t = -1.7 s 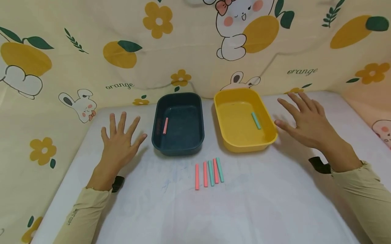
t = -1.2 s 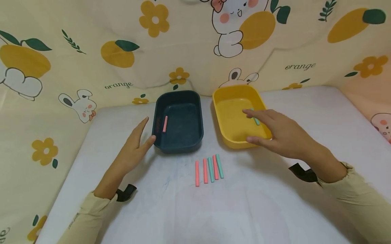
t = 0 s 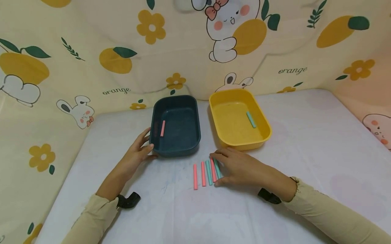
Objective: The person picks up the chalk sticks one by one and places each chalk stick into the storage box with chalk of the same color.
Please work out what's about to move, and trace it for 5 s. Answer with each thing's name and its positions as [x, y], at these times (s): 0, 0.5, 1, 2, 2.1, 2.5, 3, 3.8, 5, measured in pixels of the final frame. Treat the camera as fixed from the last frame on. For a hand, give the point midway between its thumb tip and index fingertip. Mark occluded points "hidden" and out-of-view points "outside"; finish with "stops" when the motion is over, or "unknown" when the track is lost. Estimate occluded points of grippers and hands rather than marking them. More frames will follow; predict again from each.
pink chalk stick: [214, 170] [213, 170] [212, 168] [202, 155] [201, 154] [193, 145] [190, 144] [182, 136] [169, 128]
right hand: [216, 170] [216, 171] [214, 169] [205, 154] [204, 153] [196, 146] [193, 146] [185, 137] [171, 129]

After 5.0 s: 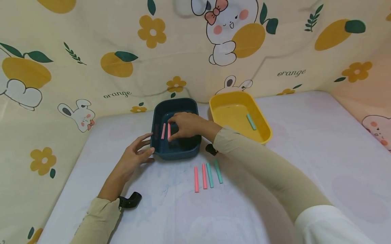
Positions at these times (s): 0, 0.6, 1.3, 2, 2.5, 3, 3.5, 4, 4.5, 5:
right hand: [172, 131] [171, 131] [171, 132] [168, 130] [176, 135] [196, 153] [206, 165] [205, 176] [199, 181] [199, 182]

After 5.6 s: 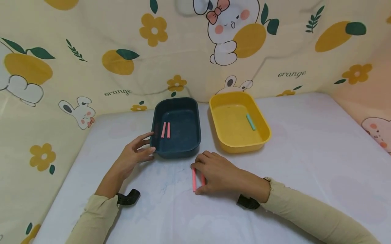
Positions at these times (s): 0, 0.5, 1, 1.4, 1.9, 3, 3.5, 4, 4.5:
pink chalk stick: [194, 180] [193, 178] [193, 175] [193, 172] [193, 167] [181, 139] [179, 135] [177, 133] [174, 133]
right hand: [198, 181] [196, 178] [195, 175] [196, 172] [196, 167] [184, 139] [182, 135] [180, 133] [177, 133]

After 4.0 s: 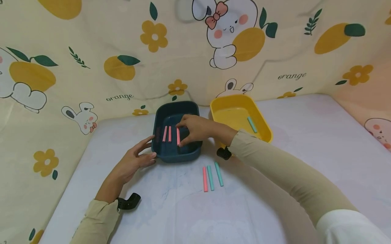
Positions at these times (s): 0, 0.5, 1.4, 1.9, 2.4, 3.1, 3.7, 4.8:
right hand: [181, 137] [178, 136] [177, 134] [177, 134] [175, 130] [177, 132] [197, 155] [209, 180]

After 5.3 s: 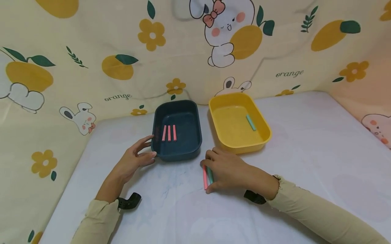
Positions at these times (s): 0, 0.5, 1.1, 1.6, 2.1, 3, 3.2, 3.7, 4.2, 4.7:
pink chalk stick: [205, 178] [204, 176] [203, 170] [202, 166] [198, 158] [189, 144] [188, 140] [183, 135] [177, 134] [179, 134]
right hand: [208, 179] [208, 178] [206, 172] [205, 167] [201, 159] [193, 143] [192, 140] [186, 136] [180, 133] [182, 133]

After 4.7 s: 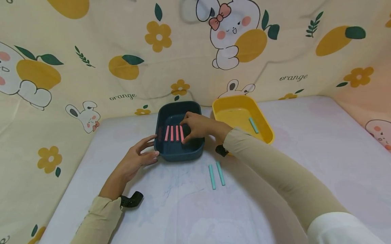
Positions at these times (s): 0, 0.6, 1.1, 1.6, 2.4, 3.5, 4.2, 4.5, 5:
right hand: [185, 134] [184, 133] [184, 133] [183, 131] [206, 138] [251, 135] [266, 128] stops

